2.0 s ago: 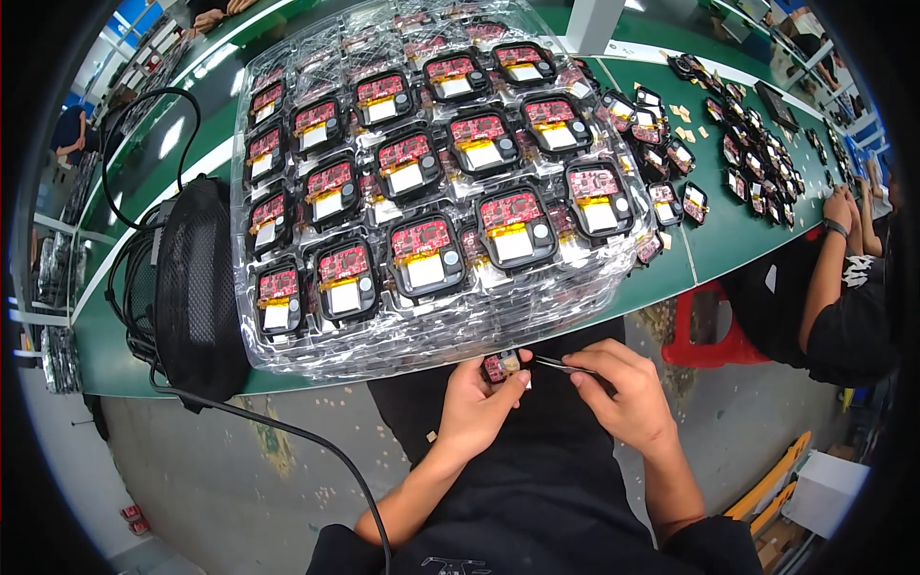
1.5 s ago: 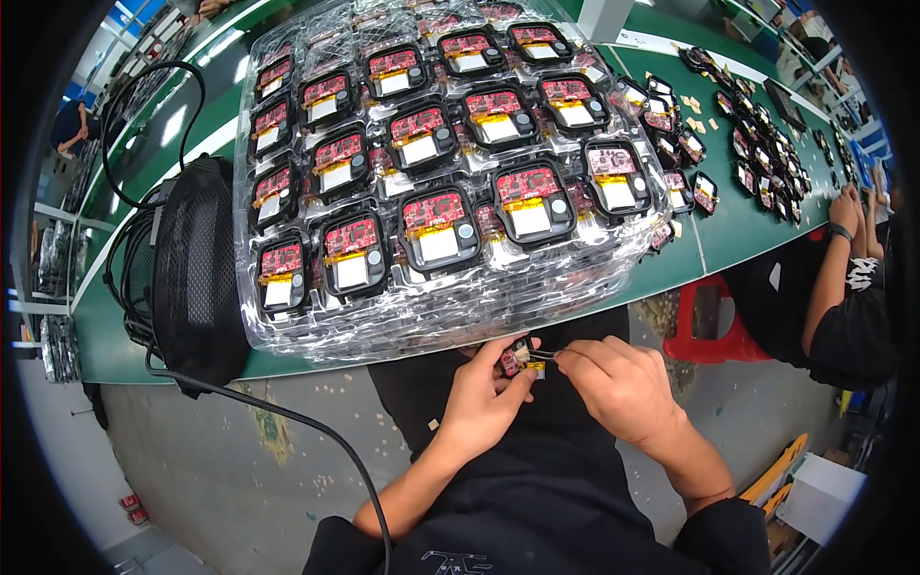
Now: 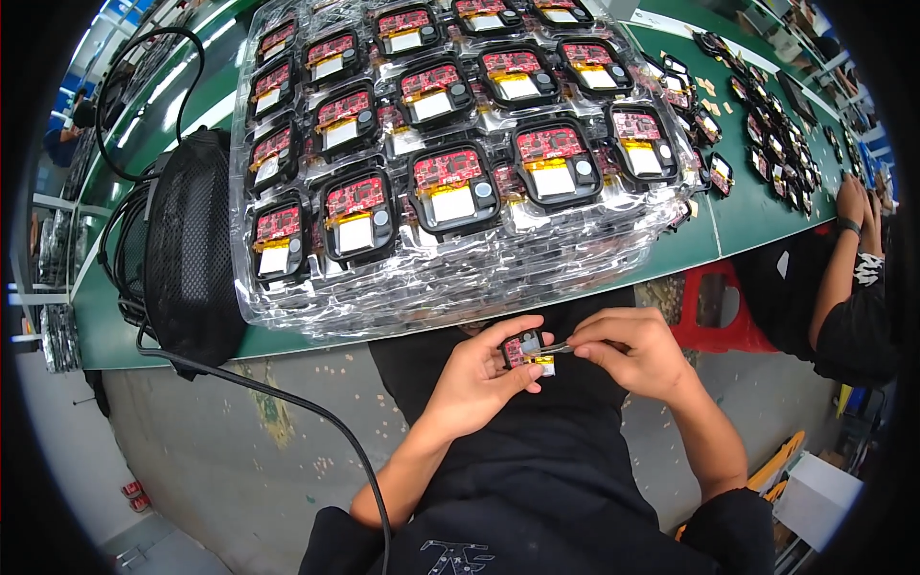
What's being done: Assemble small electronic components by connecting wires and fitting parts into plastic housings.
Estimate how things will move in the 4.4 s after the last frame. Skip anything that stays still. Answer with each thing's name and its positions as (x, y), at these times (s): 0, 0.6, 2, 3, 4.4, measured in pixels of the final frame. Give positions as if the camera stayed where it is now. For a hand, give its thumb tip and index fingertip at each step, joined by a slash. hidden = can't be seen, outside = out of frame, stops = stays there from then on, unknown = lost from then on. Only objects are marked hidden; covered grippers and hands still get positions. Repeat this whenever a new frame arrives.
metal tweezers: (555, 348) (552, 346) (552, 348) (547, 351) (568, 330)
small black housing with red circuit board: (525, 349) (525, 349) (520, 349) (521, 356) (504, 341)
left hand: (539, 368)/(540, 317) (539, 369)/(536, 317) (534, 369)/(532, 318) (531, 375)/(532, 326) (508, 357)/(511, 312)
right hand: (579, 352)/(577, 343) (581, 357)/(576, 349) (574, 359)/(573, 344) (571, 355)/(568, 344) (542, 342)/(534, 347)

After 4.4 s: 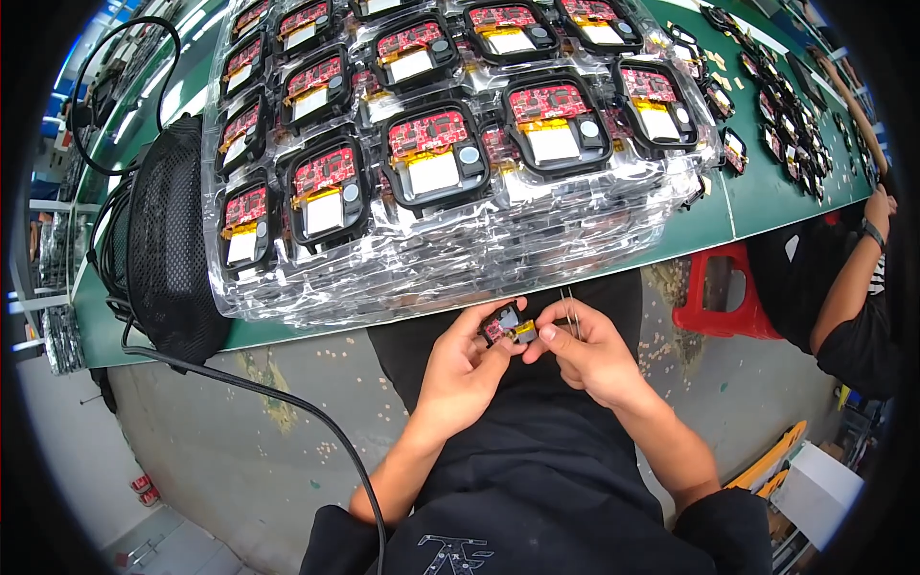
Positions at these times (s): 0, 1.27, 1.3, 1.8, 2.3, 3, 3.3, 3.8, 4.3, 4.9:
metal tweezers: (572, 313) (567, 313) (567, 313) (570, 308) (567, 311) (718, 153) (671, 84) hidden hidden (724, 388)
small black housing with red circuit board: (505, 325) (509, 326) (508, 327) (515, 322) (518, 329) (696, 145) (663, 107) hidden hidden hidden
small black housing with red circuit board: hidden hidden hidden hidden hidden hidden hidden (745, 66) (734, 64) (677, 359)
left hand: (509, 342)/(512, 295) (508, 342)/(510, 300) (508, 343)/(510, 300) (523, 337)/(519, 293) (520, 346)/(522, 300) (563, 400)/(575, 330) (561, 402)/(567, 344) (550, 387)/(552, 332) (555, 388)/(557, 338) (561, 391)/(581, 336)
right hand: (545, 326)/(536, 331) (536, 326)/(538, 317) (535, 326)/(537, 317) (530, 323)/(530, 317) (524, 329)/(534, 317) (707, 177)/(729, 163) (653, 113)/(677, 79) (739, 77)/(754, 79) (718, 72)/(741, 80) (668, 400)/(693, 325)

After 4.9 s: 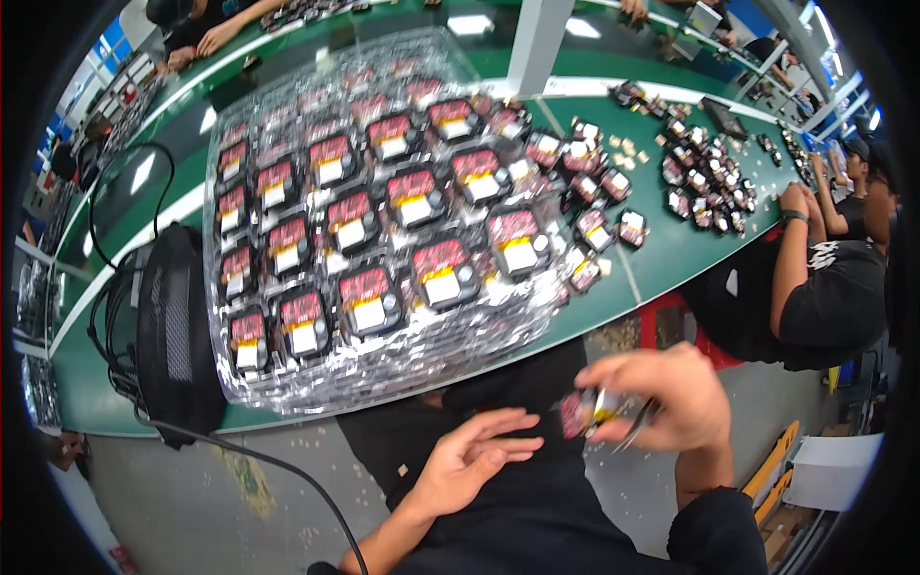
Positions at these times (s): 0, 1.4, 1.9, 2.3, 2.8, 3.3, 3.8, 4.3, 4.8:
metal tweezers: (635, 425) (511, 406) (511, 407) (511, 410) (510, 409) (507, 407) (511, 409) (508, 408) (509, 416)
small black housing with red circuit board: (584, 411) (482, 407) (487, 410) (488, 416) (489, 413) (484, 409) (486, 410) (484, 411) (491, 415)
left hand: (503, 451)/(518, 407) (488, 422)/(478, 382) (492, 424)/(484, 383) (493, 430)/(489, 387) (492, 427)/(482, 383) (493, 422)/(478, 380) (494, 422)/(479, 380) (492, 422)/(482, 381) (496, 429)/(491, 387)
right hand: (590, 444)/(594, 383) (527, 422)/(528, 402) (528, 421)/(527, 403) (526, 418)/(524, 405) (526, 418)/(529, 399) (522, 418)/(526, 399) (531, 420)/(533, 399) (523, 418)/(524, 400) (521, 423)/(519, 407)

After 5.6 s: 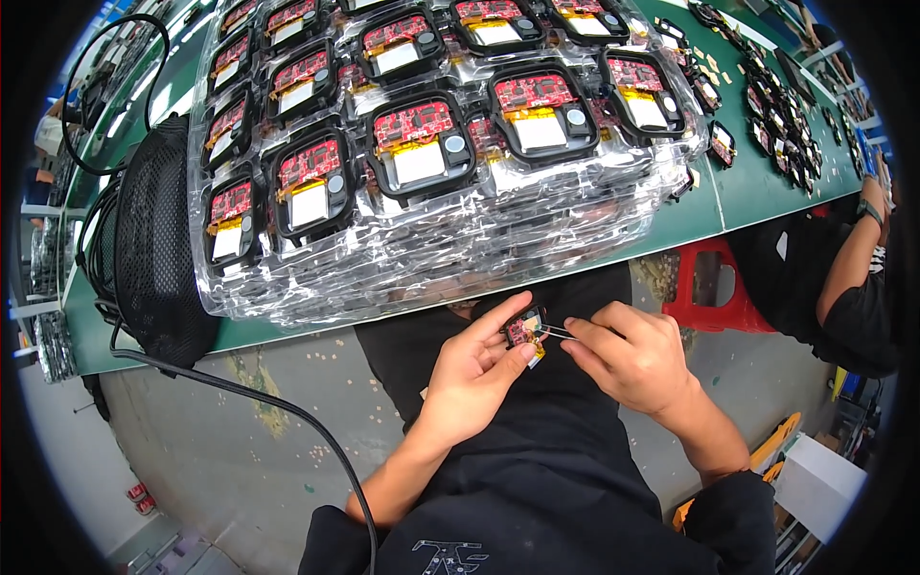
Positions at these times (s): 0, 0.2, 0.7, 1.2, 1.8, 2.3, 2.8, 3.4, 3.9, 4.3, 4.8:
metal tweezers: (556, 332) (555, 331) (551, 336) (591, 297) (550, 326) (580, 331) (575, 328) (569, 325) (568, 318) (553, 340) (732, 202)
small black housing with red circuit board: (525, 329) (524, 328) (525, 333) (502, 317) (503, 314) (509, 319) (508, 319) (514, 319) (519, 328) (506, 339) (677, 203)
left hand: (532, 348)/(523, 297) (532, 348)/(525, 295) (531, 354)/(526, 304) (501, 322)/(504, 284) (505, 320)/(499, 287) (511, 324)/(509, 299) (504, 326)/(499, 306) (518, 341)/(505, 302) (517, 346)/(511, 315) (514, 334)/(512, 321) (558, 372)/(548, 318)
right hand: (571, 348)/(574, 326) (570, 346)/(573, 325) (563, 349)/(565, 328) (586, 302)/(597, 289) (533, 332)/(514, 350) (539, 333)/(537, 309) (540, 323)/(544, 313) (536, 324)/(542, 316) (532, 334)/(542, 317) (533, 340)/(538, 325) (715, 204)/(717, 197)

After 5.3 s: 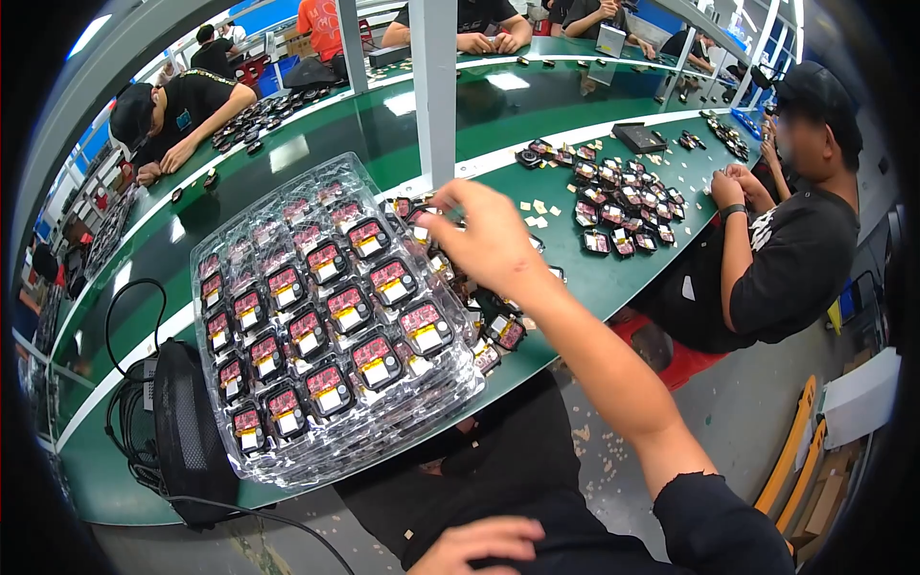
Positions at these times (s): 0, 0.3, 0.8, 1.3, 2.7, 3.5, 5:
metal tweezers: hidden hidden hidden (578, 492) (505, 514) (486, 457) (485, 456)
small black housing with red circuit board: (595, 241) (585, 233) (567, 219) (505, 485) (465, 466) (463, 462) (452, 461)
left hand: outside/(529, 554) outside outside (491, 500)/(496, 450) (463, 471)/(465, 440) (461, 470)/(453, 439) (455, 470)/(444, 436)
right hand: (433, 220)/(448, 203) (569, 219)/(589, 215) (570, 231)/(576, 220) (530, 491)/(525, 476) (502, 520)/(479, 506) (504, 467)/(501, 448) (508, 464)/(498, 449)

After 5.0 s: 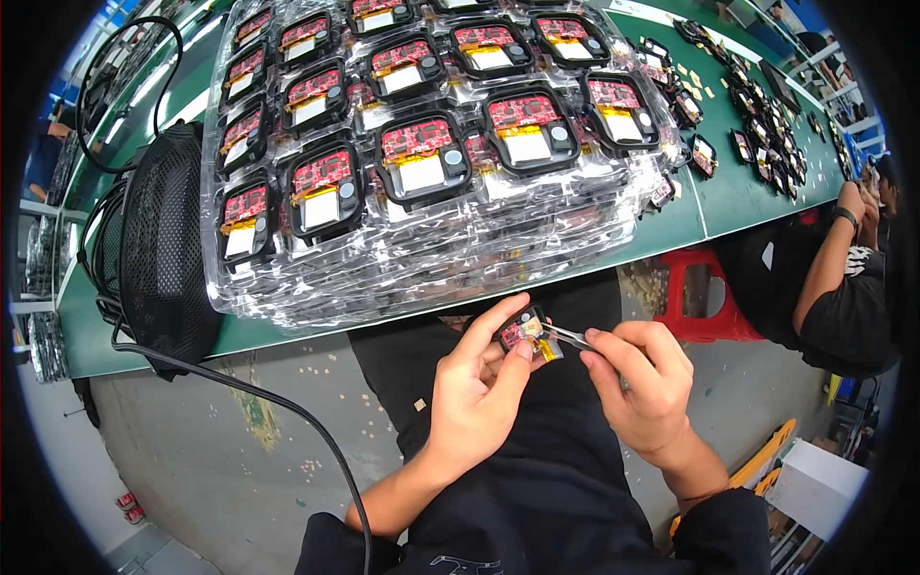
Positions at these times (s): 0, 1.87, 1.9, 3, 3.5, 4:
small black housing with red circuit board: (523, 332) (519, 332) (519, 331) (498, 321) (509, 327) (508, 335)
left hand: (526, 345)/(522, 294) (521, 341)/(522, 298) (521, 341)/(522, 298) (498, 326)/(501, 295) (512, 334)/(509, 301) (513, 341)/(511, 312)
right hand: (588, 356)/(594, 334) (589, 353)/(588, 333) (586, 356)/(584, 336) (570, 360)/(569, 339) (545, 352)/(539, 340) (542, 342)/(539, 328)

